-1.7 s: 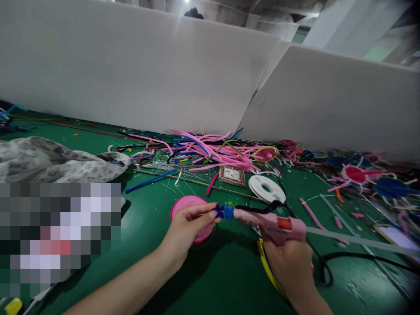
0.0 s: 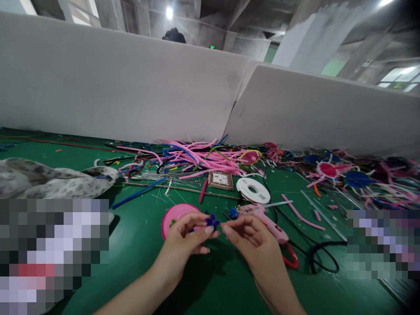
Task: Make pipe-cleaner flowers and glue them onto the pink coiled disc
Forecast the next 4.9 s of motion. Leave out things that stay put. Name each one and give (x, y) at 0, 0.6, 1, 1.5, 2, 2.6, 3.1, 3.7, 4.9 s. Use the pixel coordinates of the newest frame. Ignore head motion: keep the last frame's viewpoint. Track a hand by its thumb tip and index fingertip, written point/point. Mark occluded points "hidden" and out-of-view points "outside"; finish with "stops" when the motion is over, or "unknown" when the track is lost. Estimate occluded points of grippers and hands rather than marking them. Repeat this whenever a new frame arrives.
dark blue pipe-cleaner flower: (212, 222) (215, 229) (215, 229) (213, 237) (214, 235) (213, 235) (212, 233) (213, 235) (217, 233)
left hand: (214, 228)/(207, 220) (217, 233)/(215, 219) (220, 242)/(217, 223) (222, 246)/(220, 231) (220, 244)/(218, 231) (220, 248)/(217, 230) (218, 247)/(216, 228) (221, 249)/(216, 228) (218, 242)/(215, 224)
right hand: (223, 228)/(230, 229) (224, 228)/(247, 232) (224, 231)/(250, 235) (222, 235)/(247, 235) (224, 234)/(248, 235) (221, 234)/(245, 234) (222, 231)/(234, 230) (218, 240)/(216, 222) (220, 238)/(222, 233)

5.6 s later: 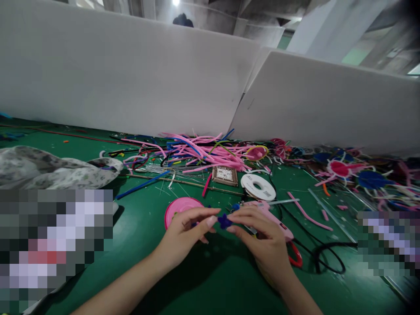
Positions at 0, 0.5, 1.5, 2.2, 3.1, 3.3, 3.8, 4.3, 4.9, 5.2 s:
dark blue pipe-cleaner flower: (224, 221) (265, 193) (245, 209) (221, 224) (232, 208) (238, 206) (248, 200) (242, 204) (238, 205) (234, 208)
left hand: (215, 220)/(220, 211) (212, 204)/(215, 208) (230, 172)/(227, 173) (216, 223)/(222, 219) (214, 238)/(219, 239) (220, 285)/(218, 286) (221, 201)/(221, 201) (222, 203)/(218, 201) (214, 202)/(216, 200) (214, 199)/(217, 201)
right hand: (228, 226)/(227, 221) (271, 201)/(271, 194) (249, 212)/(247, 206) (224, 227)/(219, 218) (237, 214)/(232, 206) (244, 207)/(240, 201) (253, 201)/(248, 197) (248, 207)/(242, 200) (244, 207)/(238, 201) (242, 211)/(236, 203)

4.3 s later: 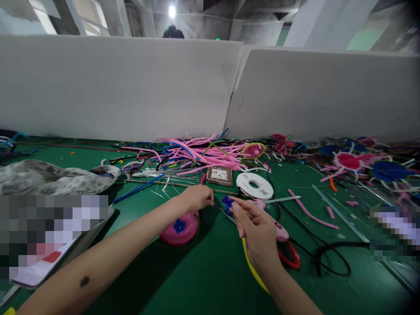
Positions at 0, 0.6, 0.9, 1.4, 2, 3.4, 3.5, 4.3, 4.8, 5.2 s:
dark blue pipe-cleaner flower: (228, 202) (225, 203) (220, 207) (212, 213) (215, 212) (217, 213) (217, 213) (203, 222) (218, 212) (218, 214)
left hand: (214, 203)/(211, 201) (207, 202)/(209, 200) (207, 199)/(210, 201) (207, 206)/(210, 211) (212, 206)/(214, 210) (215, 212)/(221, 208) (214, 212)/(221, 210) (200, 214)/(204, 209) (169, 184)/(169, 187) (204, 233)/(202, 220)
right hand: (232, 205)/(229, 198) (228, 205)/(225, 200) (226, 209)/(222, 202) (216, 215)/(211, 211) (218, 211)/(214, 208) (219, 212)/(214, 209) (219, 212)/(213, 210) (212, 228)/(203, 221) (219, 215)/(229, 236) (217, 215)/(223, 231)

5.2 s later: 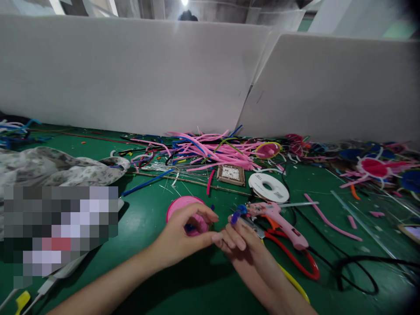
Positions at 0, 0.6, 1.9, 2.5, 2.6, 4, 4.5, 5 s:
dark blue pipe-cleaner flower: (236, 217) (227, 227) (226, 222) (231, 220) (238, 216) (294, 214) (324, 218) (241, 222)
left hand: (220, 237)/(217, 222) (223, 240)/(224, 228) (210, 235)/(214, 243) (198, 219)/(200, 224) (201, 218)/(205, 224) (194, 256)/(162, 282) (98, 275)/(94, 283) (165, 283)/(191, 277)
right hand: (235, 219)/(240, 236) (226, 225)/(221, 229) (227, 220)/(223, 227) (232, 220)/(228, 221) (241, 216)/(235, 218) (300, 222)/(295, 214) (329, 224)/(323, 220) (248, 229)/(242, 224)

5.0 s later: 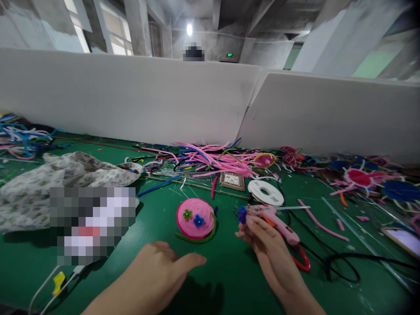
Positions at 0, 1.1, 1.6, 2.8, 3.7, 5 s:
dark blue pipe-cleaner flower: (242, 215) (231, 233) (193, 192) (193, 192) hidden (194, 192)
pink coiled disc: (196, 219) (196, 219) (196, 219) (200, 225) (204, 207) (205, 262)
left hand: (183, 261)/(202, 259) (181, 257)/(192, 255) (178, 244)/(175, 252) (190, 240)/(189, 215) (188, 203)/(186, 186) (195, 193)/(195, 191)
right hand: (248, 218)/(243, 217) (239, 244)/(235, 237) (210, 194)/(208, 193) (199, 230)/(193, 198) (208, 196)/(203, 195) (208, 240)/(202, 236)

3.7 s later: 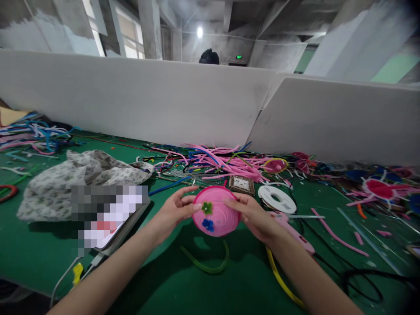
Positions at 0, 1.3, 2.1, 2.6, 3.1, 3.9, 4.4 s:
dark blue pipe-cleaner flower: hidden (205, 195) (226, 210) (223, 215) (215, 208) (218, 219) (221, 223)
pink coiled disc: (216, 211) (216, 266) (216, 260) stops
left hand: (203, 206)/(199, 189) (206, 196)/(205, 194) (223, 205)/(225, 209) (223, 213)/(224, 212) (218, 209)/(215, 207) (224, 225)/(219, 219) (225, 231)/(221, 224)
right hand: (222, 200)/(215, 199) (221, 244)/(214, 240) (230, 205)/(226, 211) (225, 213)/(224, 217) (270, 198)/(270, 200) (277, 195)/(269, 209) (224, 215)/(231, 234)

